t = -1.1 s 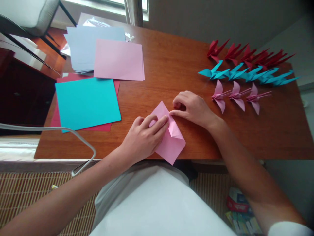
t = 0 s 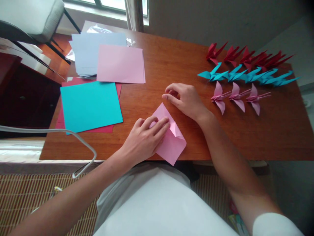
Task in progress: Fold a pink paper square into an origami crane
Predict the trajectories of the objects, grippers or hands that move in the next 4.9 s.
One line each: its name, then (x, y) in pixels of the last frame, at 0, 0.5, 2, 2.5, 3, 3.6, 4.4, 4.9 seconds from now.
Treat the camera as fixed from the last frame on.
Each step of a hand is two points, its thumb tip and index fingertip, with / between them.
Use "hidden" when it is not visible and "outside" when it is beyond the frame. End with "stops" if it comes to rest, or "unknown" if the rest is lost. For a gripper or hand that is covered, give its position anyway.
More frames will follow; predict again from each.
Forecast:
left hand: (162, 136)/(171, 125) (161, 135)/(168, 123) (153, 122)/(148, 118) (152, 124)/(150, 122) (157, 127)/(150, 115) (155, 126)/(151, 117) (151, 133)/(151, 112) (155, 136)/(160, 113)
right hand: (162, 96)/(166, 96) (186, 122)/(183, 115) (166, 131)/(168, 118) (166, 130)/(167, 117) (166, 128)/(164, 115) (164, 123)/(164, 108) (166, 134)/(164, 121) (167, 140)/(161, 131)

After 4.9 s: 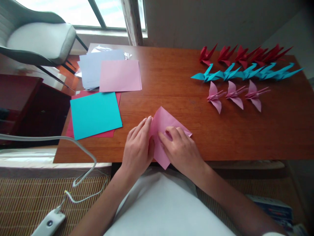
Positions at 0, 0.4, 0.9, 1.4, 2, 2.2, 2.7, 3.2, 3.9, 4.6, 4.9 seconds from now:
left hand: (152, 138)/(154, 117) (152, 136)/(157, 119) (152, 137)/(157, 119) (167, 143)/(162, 120) (172, 145)/(165, 122) (171, 145)/(166, 124) (167, 145)/(164, 123) (158, 141)/(162, 121) (152, 140)/(154, 118) (168, 146)/(164, 123) (168, 146)/(164, 124)
right hand: (164, 142)/(158, 133) (165, 137)/(160, 130) (165, 121)/(162, 112) (169, 125)/(165, 114) (173, 136)/(163, 122) (172, 134)/(162, 121) (169, 131)/(161, 119) (171, 133)/(165, 123) (165, 129)/(156, 118) (171, 135)/(164, 124) (170, 136)/(165, 124)

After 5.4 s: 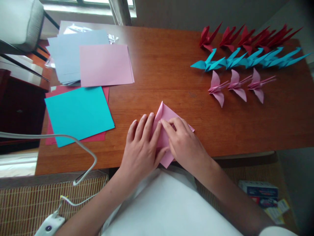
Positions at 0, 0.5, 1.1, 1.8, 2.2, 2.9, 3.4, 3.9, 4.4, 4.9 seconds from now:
right hand: (169, 134)/(161, 120) (165, 133)/(158, 118) (165, 132)/(159, 118) (167, 132)/(160, 119) (166, 131)/(160, 119) (169, 113)/(166, 105) (170, 113)/(165, 104) (169, 113)/(165, 104) (168, 117)/(162, 104) (165, 115)/(161, 103)

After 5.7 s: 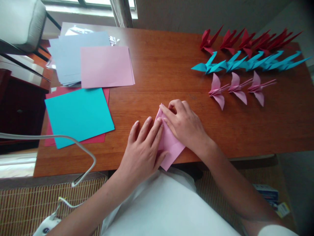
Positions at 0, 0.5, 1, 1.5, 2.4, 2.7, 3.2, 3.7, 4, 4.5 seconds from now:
right hand: (165, 118)/(160, 105) (165, 118)/(160, 105) (165, 118)/(160, 105) (165, 117)/(160, 106) (159, 102)/(159, 92) (158, 95)/(158, 87) (158, 104)/(154, 93) (158, 109)/(149, 90) (154, 116)/(138, 96) (154, 117)/(135, 100)

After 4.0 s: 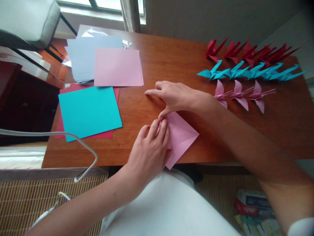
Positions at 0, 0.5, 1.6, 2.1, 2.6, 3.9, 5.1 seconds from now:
creased pink paper square: (173, 136) (173, 136) (176, 136) (176, 136) (176, 136) (175, 136) (170, 149)
left hand: (169, 147)/(169, 124) (169, 147)/(168, 124) (162, 142)/(167, 126) (168, 151)/(173, 137) (168, 153)/(172, 137) (166, 153)/(171, 135) (155, 124)/(151, 106)
right hand: (160, 116)/(146, 96) (159, 117)/(143, 99) (172, 114)/(170, 104) (170, 114)/(169, 105) (161, 116)/(160, 98) (162, 109)/(162, 93) (182, 124)/(182, 124)

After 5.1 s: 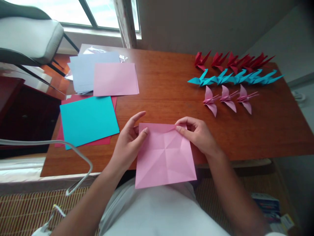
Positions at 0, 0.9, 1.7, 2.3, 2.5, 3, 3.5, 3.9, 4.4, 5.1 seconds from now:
creased pink paper square: (165, 151) (163, 142) stops
left hand: (149, 128)/(146, 112) (155, 134)/(152, 118) (157, 134)/(152, 115) (158, 135)/(153, 114) (158, 134)/(153, 114) (157, 134)/(152, 114) (156, 146)/(160, 132) stops
right hand: (175, 128)/(176, 128) (176, 134)/(177, 135) (171, 140)/(165, 132) (170, 144)/(162, 139) (170, 144)/(161, 139) (169, 144)/(160, 140) (169, 143)/(160, 140) (165, 159)/(161, 139) (159, 122)/(154, 117) (160, 121)/(154, 116)

